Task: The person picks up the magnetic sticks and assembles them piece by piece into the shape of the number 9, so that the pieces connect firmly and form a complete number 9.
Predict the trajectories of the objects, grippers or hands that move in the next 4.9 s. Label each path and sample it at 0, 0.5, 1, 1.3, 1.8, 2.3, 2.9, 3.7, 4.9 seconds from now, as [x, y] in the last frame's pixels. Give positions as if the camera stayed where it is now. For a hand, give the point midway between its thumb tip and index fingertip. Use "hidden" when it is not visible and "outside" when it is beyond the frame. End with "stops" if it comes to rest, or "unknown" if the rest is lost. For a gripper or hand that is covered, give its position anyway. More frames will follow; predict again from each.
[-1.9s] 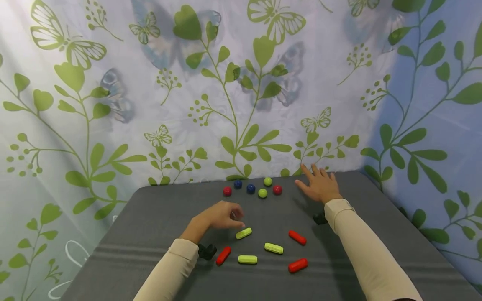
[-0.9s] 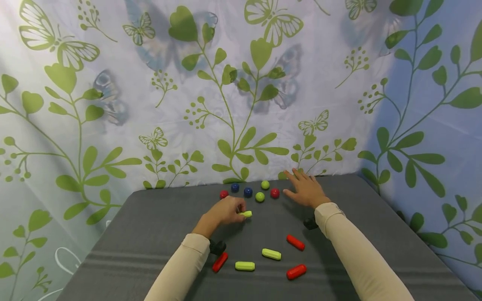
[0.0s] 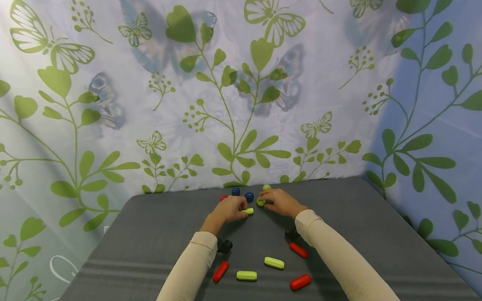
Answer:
red magnetic ball: [223, 197] [223, 197] [223, 197] [223, 197] [223, 197] [224, 198] [225, 199] [235, 204] [240, 210]
left hand: [249, 214] [252, 212] [253, 212] [254, 211] [256, 212] [242, 202] [229, 202] [237, 206] [243, 212]
right hand: [265, 205] [264, 207] [265, 208] [267, 209] [267, 211] [266, 210] [266, 210] [254, 209] [257, 211]

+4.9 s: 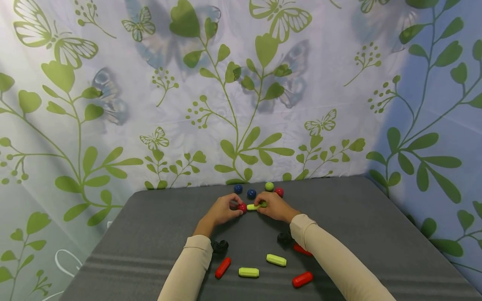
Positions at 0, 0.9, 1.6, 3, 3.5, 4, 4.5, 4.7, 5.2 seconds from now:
red magnetic stick: [223, 268] [223, 268] [223, 268] [227, 226] [237, 219] [240, 221] stops
left hand: [245, 209] [242, 209] [247, 236] [232, 231] [241, 216] [244, 217] stops

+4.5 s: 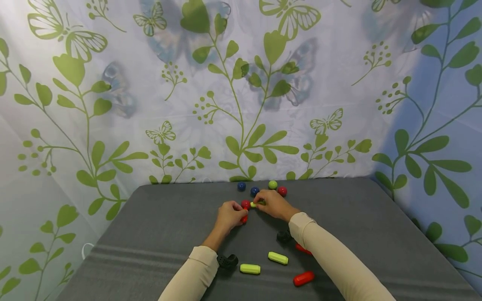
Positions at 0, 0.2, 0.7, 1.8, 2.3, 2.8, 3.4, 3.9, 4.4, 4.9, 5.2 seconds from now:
blue magnetic ball: [242, 186] [242, 186] [242, 186] hidden [241, 185] [237, 185] [235, 201] [237, 206] [239, 217] [240, 219] [242, 221]
left hand: [248, 213] [248, 212] [248, 211] [248, 181] [246, 186] [242, 186] [239, 202] [241, 209] [244, 220] [244, 221] [245, 224]

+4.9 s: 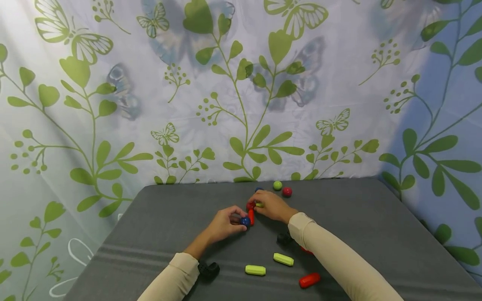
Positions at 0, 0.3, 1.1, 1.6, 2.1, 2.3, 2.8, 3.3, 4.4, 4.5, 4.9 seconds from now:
yellow-green magnetic stick: [283, 259] [283, 259] [283, 259] [283, 259] [283, 259] [281, 259] [282, 257] [277, 246] [263, 224] stops
right hand: [254, 207] [254, 206] [255, 205] [270, 198] [278, 250] [279, 262] [282, 264] [278, 251] [265, 227] stops

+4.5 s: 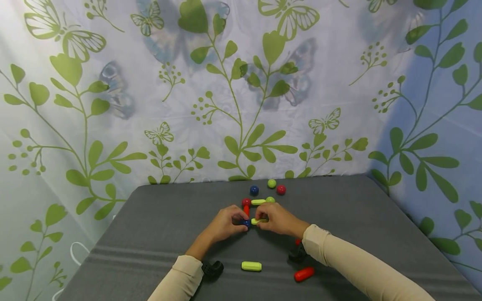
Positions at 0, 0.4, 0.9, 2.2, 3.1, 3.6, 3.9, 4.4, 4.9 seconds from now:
red magnetic stick: [298, 242] [298, 242] [298, 242] [303, 246] [296, 234] [282, 208] [279, 207] [277, 210] [275, 211]
left hand: [251, 226] [251, 226] [252, 226] [272, 198] [268, 203] stops
right hand: [261, 225] [261, 227] [262, 228] [306, 253] [301, 240] [285, 210] [281, 208] [278, 209] [276, 211]

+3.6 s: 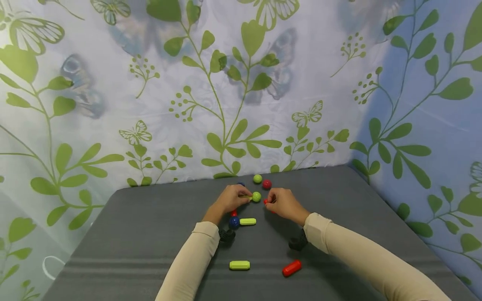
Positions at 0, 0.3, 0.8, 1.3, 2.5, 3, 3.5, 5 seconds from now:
left hand: [254, 199] [255, 199] [255, 199] [256, 200] [255, 220] [256, 227] stops
right hand: [271, 206] [267, 204] [264, 205] [262, 207] [280, 243] [285, 248] [273, 193] [270, 186]

